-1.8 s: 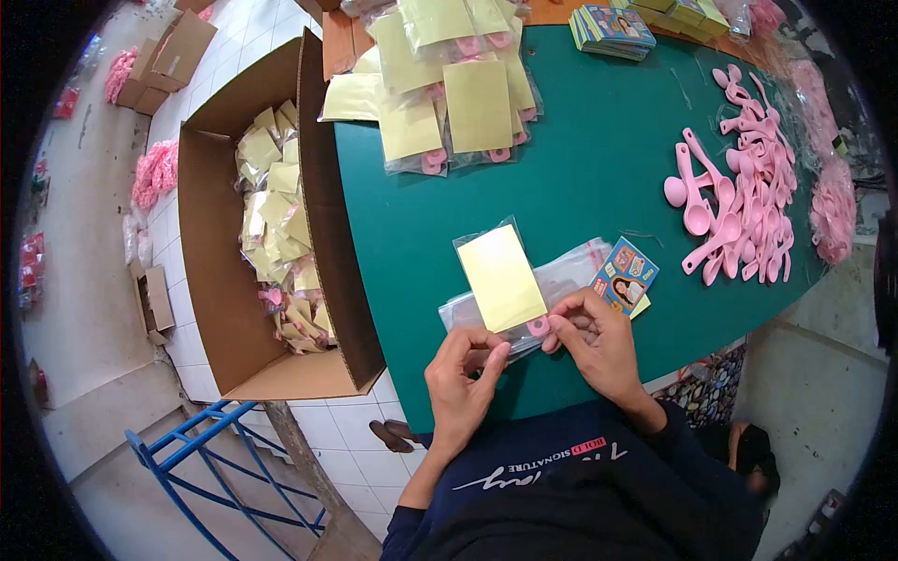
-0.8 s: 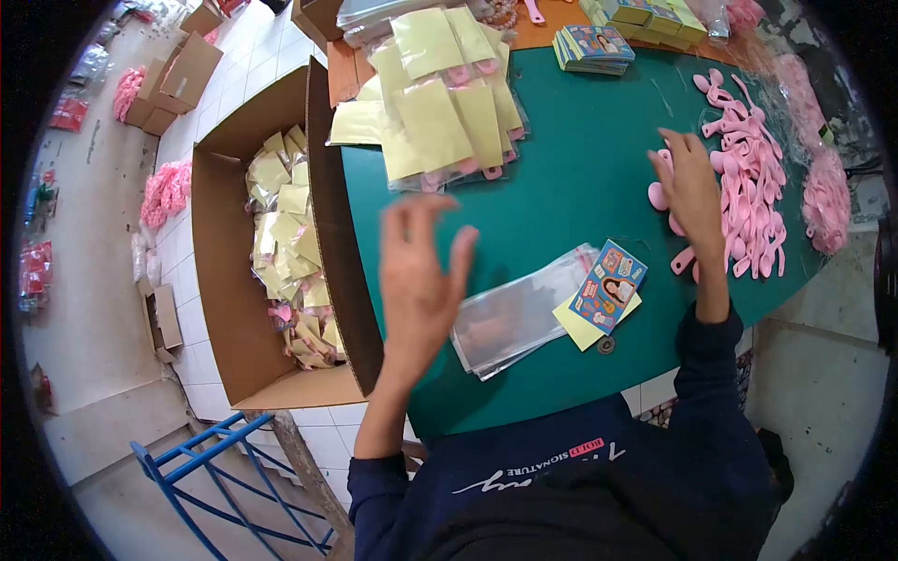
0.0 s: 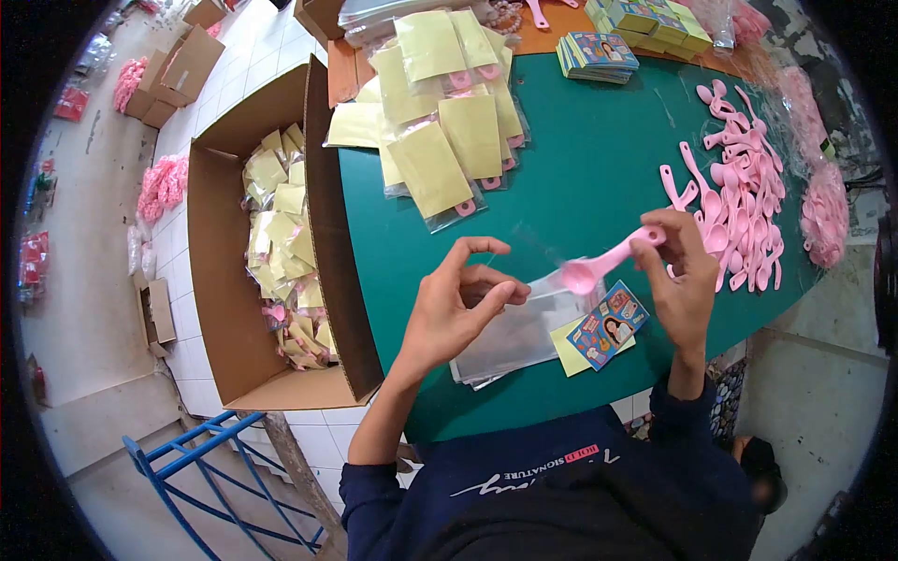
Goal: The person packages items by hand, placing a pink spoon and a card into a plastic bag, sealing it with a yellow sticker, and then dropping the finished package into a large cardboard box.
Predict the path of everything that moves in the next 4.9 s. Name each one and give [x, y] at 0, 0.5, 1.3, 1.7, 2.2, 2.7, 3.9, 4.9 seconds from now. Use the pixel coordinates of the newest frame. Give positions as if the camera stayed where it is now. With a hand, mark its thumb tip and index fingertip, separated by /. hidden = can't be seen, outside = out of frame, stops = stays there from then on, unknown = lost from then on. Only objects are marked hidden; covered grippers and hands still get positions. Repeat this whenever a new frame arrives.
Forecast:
clear plastic bag: [512, 288] [527, 298] [517, 318] [514, 338] [539, 357] [538, 349] stops
pink plastic spoon: [612, 259] [577, 278] [496, 348] [517, 351] [529, 366] [529, 360] [514, 362] [541, 356]
picture card with yellow back: [608, 325] [608, 325] [605, 325] [608, 319] [571, 353] [557, 342] [549, 342] [540, 335]
left hand: [510, 285]/[500, 252] [528, 313]/[525, 270] [487, 301]/[521, 303] [525, 316]/[545, 318] [546, 328]/[559, 320] [540, 327]/[553, 311] [537, 333]/[540, 301] [496, 358]/[490, 285]
right hand: [637, 242]/[644, 217] [610, 254]/[629, 221] [638, 299]/[649, 291] [664, 289]/[666, 277] [599, 335]/[604, 321] [581, 336]/[587, 316] [558, 348]/[547, 320] [580, 326]/[589, 319]

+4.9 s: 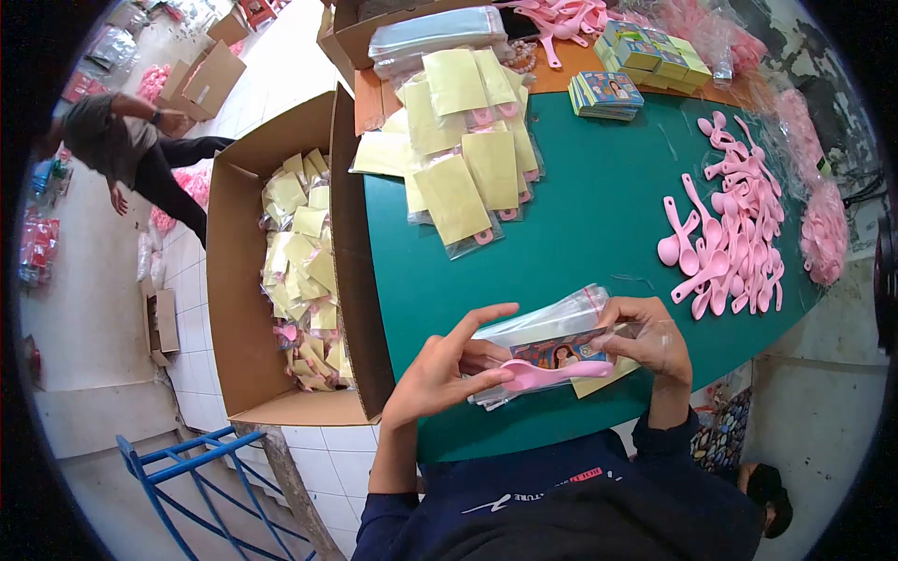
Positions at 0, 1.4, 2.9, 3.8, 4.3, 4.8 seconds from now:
clear plastic bag: [554, 359] [534, 308] [520, 337] [515, 331] [511, 332] [429, 187]
pink plastic spoon: [554, 373] [556, 326] [546, 357] [547, 367] [544, 368] hidden
picture card with yellow back: [554, 352] [534, 282] [517, 318] [513, 322] [510, 325] [428, 182]
picture card with yellow back: [603, 379] [603, 379] [603, 379] [603, 379] [603, 379] [603, 359]
left hand: [512, 374]/[507, 307] [509, 384]/[491, 334] [496, 390]/[518, 370] [507, 380]/[499, 374] [504, 381]/[496, 341] [560, 343]/[559, 312]
right hand: [590, 345]/[599, 339] [535, 388]/[536, 370] [555, 379]/[552, 368] [555, 355]/[560, 351] [553, 359]/[548, 333] [626, 341]/[632, 305]

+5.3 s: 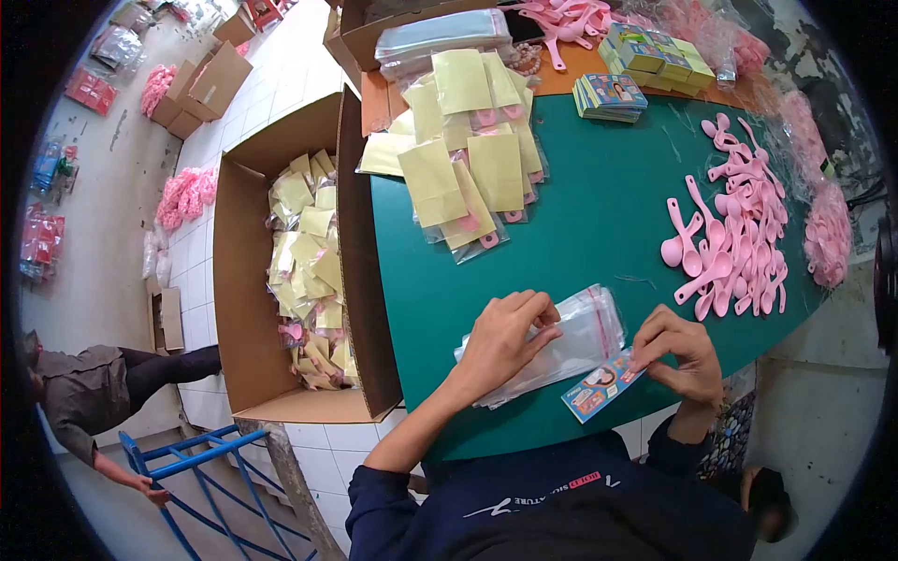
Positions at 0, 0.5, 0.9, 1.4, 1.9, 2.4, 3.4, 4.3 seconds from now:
picture card with yellow back: [605, 384] [580, 358] [579, 357] [579, 357] [579, 357] [579, 357] [611, 284] [577, 338]
clear plastic bag: [554, 337] [528, 318] [526, 305] [529, 318] [541, 309] [538, 330] [524, 331] [540, 346]
pink plastic spoon: [685, 237] [685, 237] [676, 246] [664, 245] [587, 288] [523, 350] [514, 353] [524, 361]
pink plastic spoon: [683, 236] [683, 236] [674, 224] [670, 238] [640, 214] stops
left hand: [557, 334]/[553, 318] [542, 309]/[551, 285] [523, 313]/[530, 285] [532, 318]/[536, 294] [541, 318]/[543, 291] [530, 305]/[548, 315] [526, 308]/[544, 318] [542, 330]/[547, 323]
right hand: [638, 375]/[635, 364] [620, 371]/[606, 358] [674, 219]/[678, 194] [667, 211]/[669, 199] [627, 258]/[632, 247] [607, 334]/[592, 312] [656, 264]/[663, 236] [614, 319]/[624, 307]

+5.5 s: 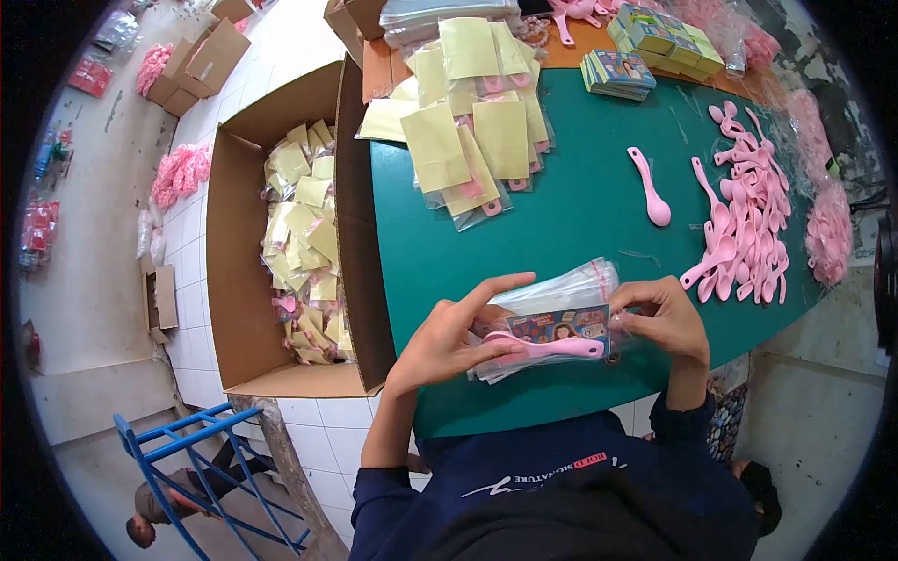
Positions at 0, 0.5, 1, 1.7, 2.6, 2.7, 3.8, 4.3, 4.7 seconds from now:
picture card with yellow back: [558, 328] [554, 325] [541, 325] [559, 330] [521, 279] [520, 281] [523, 286] [530, 302] [531, 305]
clear plastic bag: [553, 334] [554, 331] [544, 331] [555, 337] [522, 301] [522, 303] [527, 303] [532, 308] [532, 310]
pink plastic spoon: [544, 348] [539, 350] [527, 349] [548, 351] hidden hidden [553, 330] [561, 349] [563, 353]
left hand: [521, 354]/[524, 275] [516, 349]/[522, 285] [504, 345]/[512, 283] [523, 352]/[529, 275] [504, 369]/[479, 317] [502, 369]/[483, 319] [509, 383]/[527, 357] [522, 371]/[516, 362] [521, 357]/[510, 344]
right hand: [610, 323]/[606, 320] [622, 302]/[618, 290] [624, 316]/[626, 308] [594, 340]/[592, 324] [536, 389]/[534, 364] [530, 391]/[530, 369] [569, 344]/[567, 334] [569, 356]/[572, 346] [573, 335]/[579, 327]

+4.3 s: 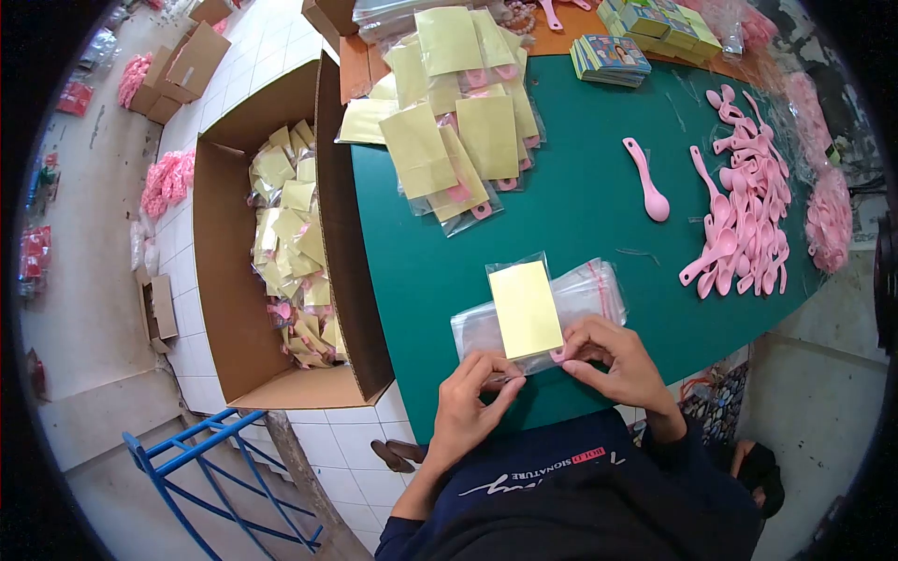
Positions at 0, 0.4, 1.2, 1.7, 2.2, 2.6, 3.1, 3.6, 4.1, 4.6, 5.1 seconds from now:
picture card with yellow back: [525, 309] [526, 311] [453, 130] hidden hidden hidden hidden hidden hidden hidden hidden
clear plastic bag: [526, 316] [527, 316] [454, 136] hidden hidden hidden hidden hidden hidden hidden hidden
large bunch of yellow packages: [450, 105] [450, 105] [450, 106] [463, 81] [482, 77] [504, 72] [430, 77] [241, 143] [310, 162] [296, 167] [289, 158]
left hand: [518, 380]/[512, 371] [517, 365]/[505, 352] [444, 164]/[356, 133] [461, 87]/[397, 67] [497, 88]/[429, 52] [534, 84]/[455, 34] [433, 82]/[340, 43] [215, 154]/[193, 144] [349, 158]/[326, 129] [325, 168]/[297, 156] [293, 174]/[270, 154]
right hand: [565, 364]/[568, 353] [570, 342]/[576, 332] [482, 136]/[531, 60] [459, 85]/[495, 38] [499, 80]/[515, 48] [536, 79]/[548, 45] [438, 82]/[450, 32] [225, 147]/[266, 91] [350, 170]/[347, 143] [354, 169]/[349, 141] [470, 120]/[421, 59]

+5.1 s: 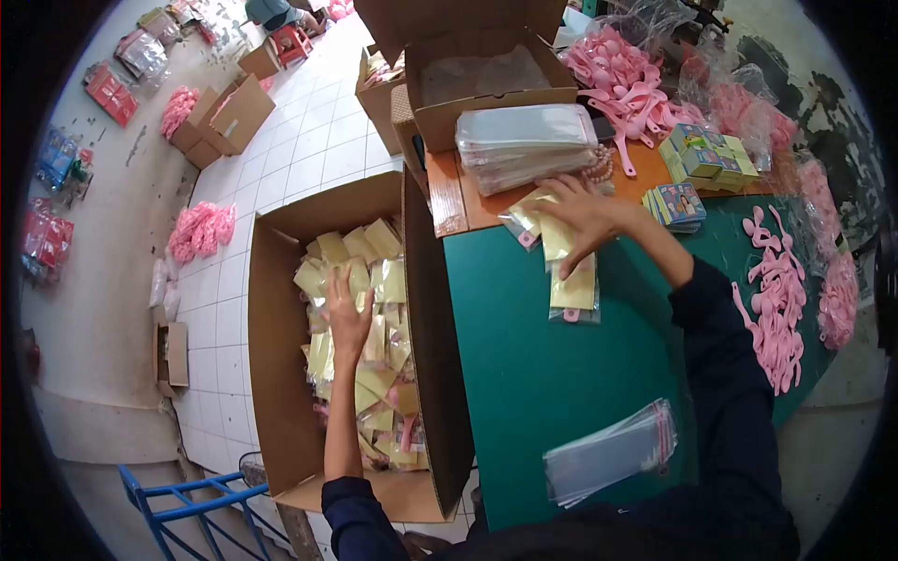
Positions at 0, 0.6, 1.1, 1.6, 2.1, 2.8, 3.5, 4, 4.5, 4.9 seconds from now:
small bunch of yellow packages: [561, 250] [586, 323] [603, 373] [420, 360] [359, 363] [371, 402] hidden hidden hidden hidden
left hand: [371, 291]/[348, 266] [581, 358]/[562, 272] [622, 385]/[587, 311] [421, 391]/[380, 333] [377, 355]/[345, 335] [384, 453]/[362, 413] [372, 437]/[332, 413] [359, 354]/[333, 335] [446, 365]/[432, 330] [423, 328]/[413, 293]
right hand: [566, 275]/[523, 206] [609, 348]/[587, 264] [614, 388]/[601, 319] [635, 390]/[631, 313] [580, 376]/[572, 308] [443, 430]/[423, 401] [445, 428]/[426, 400] stops

